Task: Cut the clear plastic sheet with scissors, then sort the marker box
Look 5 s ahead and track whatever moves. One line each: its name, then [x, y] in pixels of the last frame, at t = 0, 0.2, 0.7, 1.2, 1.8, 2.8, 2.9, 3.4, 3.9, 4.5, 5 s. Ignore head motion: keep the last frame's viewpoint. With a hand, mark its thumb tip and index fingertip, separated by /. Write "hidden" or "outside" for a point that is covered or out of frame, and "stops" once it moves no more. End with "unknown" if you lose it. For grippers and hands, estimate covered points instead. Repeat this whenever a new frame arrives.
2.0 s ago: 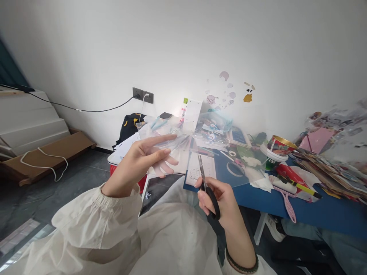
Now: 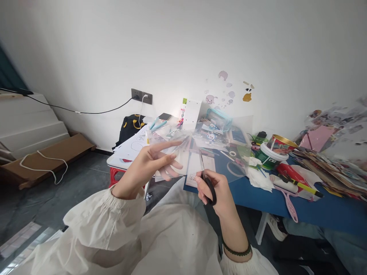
black-handled scissors: [205, 179] [206, 177] [206, 174] [206, 175] [205, 173] [210, 167] [210, 166] [210, 163] [209, 162] [209, 161] [246, 184]
clear plastic sheet: [193, 148] [194, 149] [193, 150] [193, 153] [191, 156] [194, 156] [194, 156] [193, 154] [193, 154] [193, 155] [192, 157]
left hand: [179, 154]/[182, 142] [180, 154]/[183, 143] [180, 157]/[183, 145] [180, 158]/[183, 147] [182, 157]/[184, 147] [187, 158]/[190, 148] [188, 158]/[190, 148] [187, 156]/[190, 146] [186, 157]/[190, 146] [189, 158]/[192, 148] [182, 155]/[186, 145]
right hand: [194, 176]/[196, 183] [194, 175]/[197, 182] [194, 173]/[197, 181] [194, 176]/[201, 182] [194, 172]/[197, 176] [199, 164]/[201, 169] [198, 163]/[201, 169] [199, 160]/[201, 166] [199, 161]/[201, 166] [200, 159]/[200, 162] [240, 178]/[237, 178]

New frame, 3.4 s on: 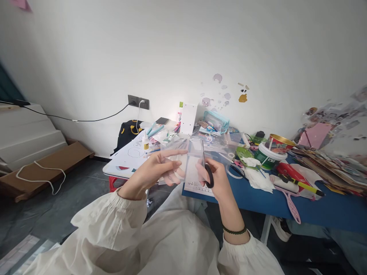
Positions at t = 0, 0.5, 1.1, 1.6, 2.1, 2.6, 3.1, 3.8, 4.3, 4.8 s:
black-handled scissors: [206, 167] [205, 166] [206, 166] [245, 186] [213, 138] [203, 138] [210, 129] [268, 140] [227, 177] [219, 172]
clear plastic sheet: [189, 159] [189, 159] [190, 159] [189, 162] [192, 163] [188, 170] [191, 161] [205, 122] [233, 113] [212, 128]
left hand: [183, 162]/[186, 150] [182, 162]/[186, 151] [185, 163]/[188, 153] [178, 161]/[182, 150] [179, 163]/[185, 152] [179, 167]/[185, 157] [173, 156]/[177, 153] [206, 122]/[204, 125] [233, 116]/[227, 116] [213, 125]/[209, 126]
right hand: [195, 165]/[198, 170] [196, 165]/[198, 170] [196, 163]/[197, 167] [239, 181]/[236, 181] [203, 147]/[203, 133] [199, 150]/[197, 144] [204, 142]/[204, 135] [251, 135]/[252, 135] [209, 178]/[213, 154] [211, 173]/[207, 161]

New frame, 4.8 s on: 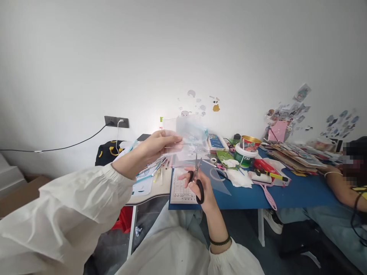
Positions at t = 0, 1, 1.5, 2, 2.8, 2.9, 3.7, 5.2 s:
black-handled scissors: [196, 180] [211, 187] [211, 186] [215, 205] [231, 167] [226, 149] [193, 166] [214, 176]
clear plastic sheet: [185, 141] [185, 142] [184, 141] [170, 134] [162, 159] [164, 160] [177, 164] [189, 187]
left hand: [184, 139]/[182, 140] [185, 146]/[183, 148] [184, 148]/[182, 148] [171, 135]/[170, 136] [164, 157]/[163, 156] unknown
right hand: [188, 183]/[185, 171] [205, 181]/[198, 180] [204, 182]/[199, 181] [211, 206]/[207, 193] [216, 168]/[223, 166] [215, 156]/[221, 151] [183, 168]/[190, 165] [205, 180]/[209, 175]

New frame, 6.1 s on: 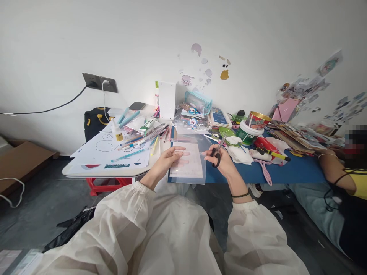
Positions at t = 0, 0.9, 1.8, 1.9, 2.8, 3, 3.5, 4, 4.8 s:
black-handled scissors: [217, 153] [224, 154] [219, 144] [219, 144] [222, 154] [210, 153] [201, 156] [196, 157] [195, 155]
clear plastic sheet: [189, 162] [191, 165] [185, 157] [185, 158] [186, 170] [187, 169] [190, 175] [192, 182] [193, 182]
left hand: [184, 153]/[185, 150] [186, 147]/[189, 143] [179, 149]/[178, 147] [179, 150]/[178, 147] [181, 157]/[181, 149] [182, 157]/[180, 144] [184, 158]/[185, 144] [188, 159]/[187, 147] [187, 158]/[184, 147]
right hand: [206, 157]/[210, 151] [215, 150]/[221, 151] [210, 142]/[218, 141] [211, 143]/[218, 142] [214, 155]/[214, 154] [207, 155]/[201, 158] [203, 161]/[205, 166] [196, 164]/[197, 167] [192, 165]/[203, 162]

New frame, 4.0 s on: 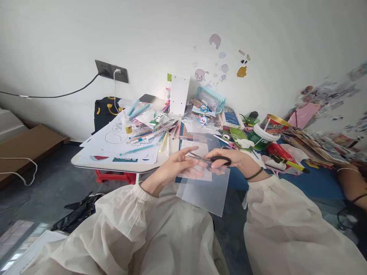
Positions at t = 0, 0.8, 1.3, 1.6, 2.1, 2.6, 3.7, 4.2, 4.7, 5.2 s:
black-handled scissors: [212, 160] [211, 159] [208, 158] [235, 153] [235, 158] [232, 160] stops
clear plastic sheet: [204, 186] [204, 186] [201, 182] [196, 182] [185, 183] [185, 186] [169, 168] [181, 159] [179, 161] [182, 154]
clear plastic offcut: [208, 144] [208, 144] [208, 144] [208, 144] [208, 144] [208, 144] [239, 118] [238, 118] stops
left hand: [201, 161]/[199, 147] [201, 160]/[196, 146] [198, 159]/[190, 146] [192, 160]/[186, 148] [188, 162]/[184, 158] [189, 157]/[185, 154] [180, 146]/[178, 143] stops
right hand: [210, 168]/[209, 170] [206, 168]/[217, 166] [207, 166]/[210, 168] [227, 152]/[228, 155] [229, 159]/[233, 157] [227, 159]/[228, 159] [250, 118]/[251, 118] unknown

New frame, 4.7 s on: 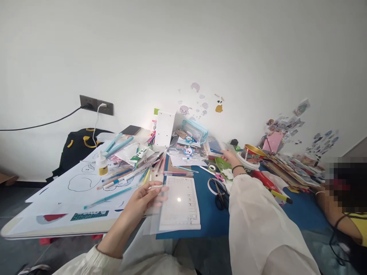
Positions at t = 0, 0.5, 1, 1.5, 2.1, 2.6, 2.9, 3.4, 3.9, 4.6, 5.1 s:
black-handled scissors: [221, 198] [221, 198] [222, 198] [230, 209] stops
clear plastic sheet: [163, 208] [168, 198] [170, 200] [189, 207] [189, 206] [186, 202] [186, 204] [190, 216] [186, 201] [185, 221] [189, 221]
left hand: [164, 187]/[161, 184] [166, 186]/[163, 182] [169, 182]/[167, 180] [181, 189]/[178, 186] [181, 187]/[178, 185] [177, 180]/[174, 179] [176, 181]/[173, 179] [181, 199]/[184, 185] [180, 195]/[177, 195] [185, 213]/[181, 213] [190, 223]/[186, 227]

